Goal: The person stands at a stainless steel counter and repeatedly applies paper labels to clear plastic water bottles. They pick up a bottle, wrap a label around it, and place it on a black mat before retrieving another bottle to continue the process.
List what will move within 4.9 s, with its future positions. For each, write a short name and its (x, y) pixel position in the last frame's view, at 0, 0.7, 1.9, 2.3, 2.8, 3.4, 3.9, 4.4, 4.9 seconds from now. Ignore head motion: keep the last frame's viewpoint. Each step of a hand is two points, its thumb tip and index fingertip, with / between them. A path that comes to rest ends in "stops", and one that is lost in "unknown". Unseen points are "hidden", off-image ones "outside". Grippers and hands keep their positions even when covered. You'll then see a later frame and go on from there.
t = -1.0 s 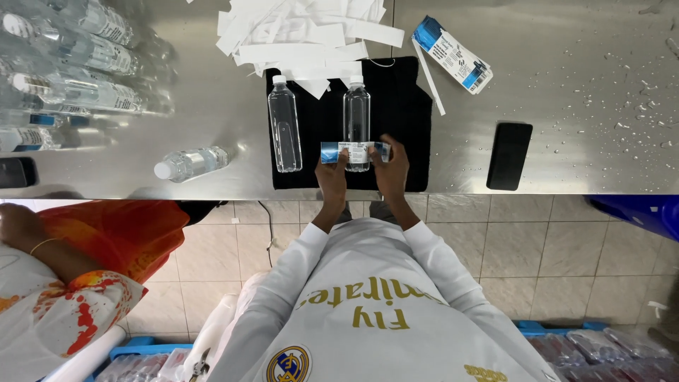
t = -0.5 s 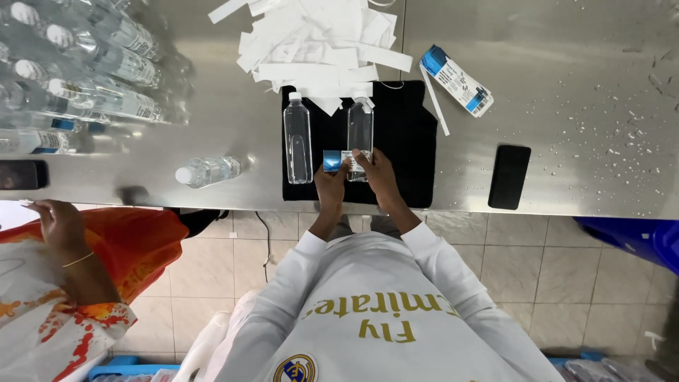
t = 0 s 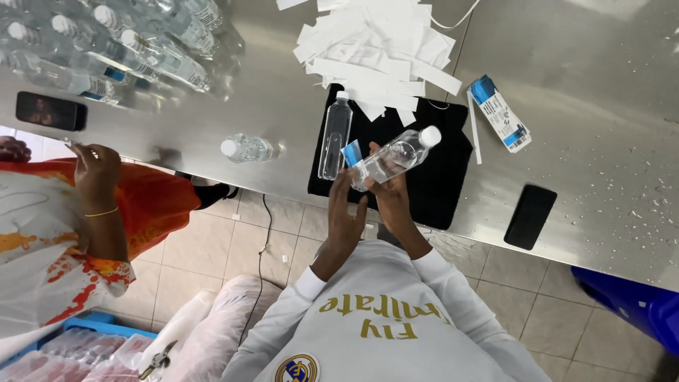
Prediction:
clear plastic water bottle: (395, 158) (251, 178) (260, 153) stops
clear plastic water bottle: (335, 138) (336, 137) (411, 144) stops
blue and white label: (360, 167) (261, 184) (272, 153) stops
blue and white label: (500, 114) (500, 114) (506, 115) (459, 165) (443, 196) (388, 161) (427, 179) (446, 175) (469, 163)
left hand: (363, 194)/(340, 170) (283, 185)/(244, 179) (342, 175)/(309, 165) (441, 146)/(435, 135) (432, 166)/(437, 159) (370, 136)/(371, 125) (425, 171)/(429, 149) (439, 174)/(446, 171) (410, 138)/(422, 150)
right hand: (360, 177)/(379, 145) (327, 136)/(357, 100) (499, 131)/(502, 121) (477, 169)/(479, 160) (439, 174)/(445, 161) (440, 215)/(439, 209) (445, 179)/(440, 171) (445, 181)/(440, 175) (495, 174)/(487, 170)

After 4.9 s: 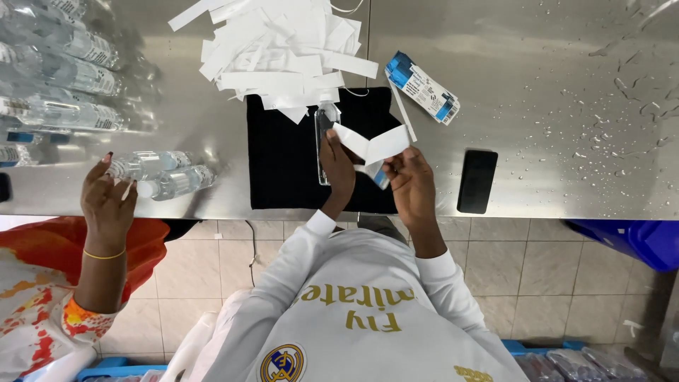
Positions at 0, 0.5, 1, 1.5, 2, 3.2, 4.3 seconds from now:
clear plastic water bottle: (324, 143) (324, 143) (324, 143) (324, 143) (324, 143) (303, 163) (191, 229)
blue and white label: (386, 146) (450, 117) (326, 152) (328, 168) (329, 168) (292, 185) (204, 214)
white label backing strip: (352, 140) (306, 54) (285, 103) stops
left hand: (327, 133)/(343, 141) (318, 86)/(314, 68) (310, 158)/(309, 146) (315, 167)/(312, 176) (320, 165)/(316, 178) (287, 183)/(274, 181) (226, 202)/(191, 207)
right hand: (410, 153)/(403, 150) (463, 136)/(459, 128) (352, 176)/(348, 170) (348, 168)/(353, 164) (348, 169)/(352, 171) (294, 180)/(296, 165) (273, 164)/(265, 149)

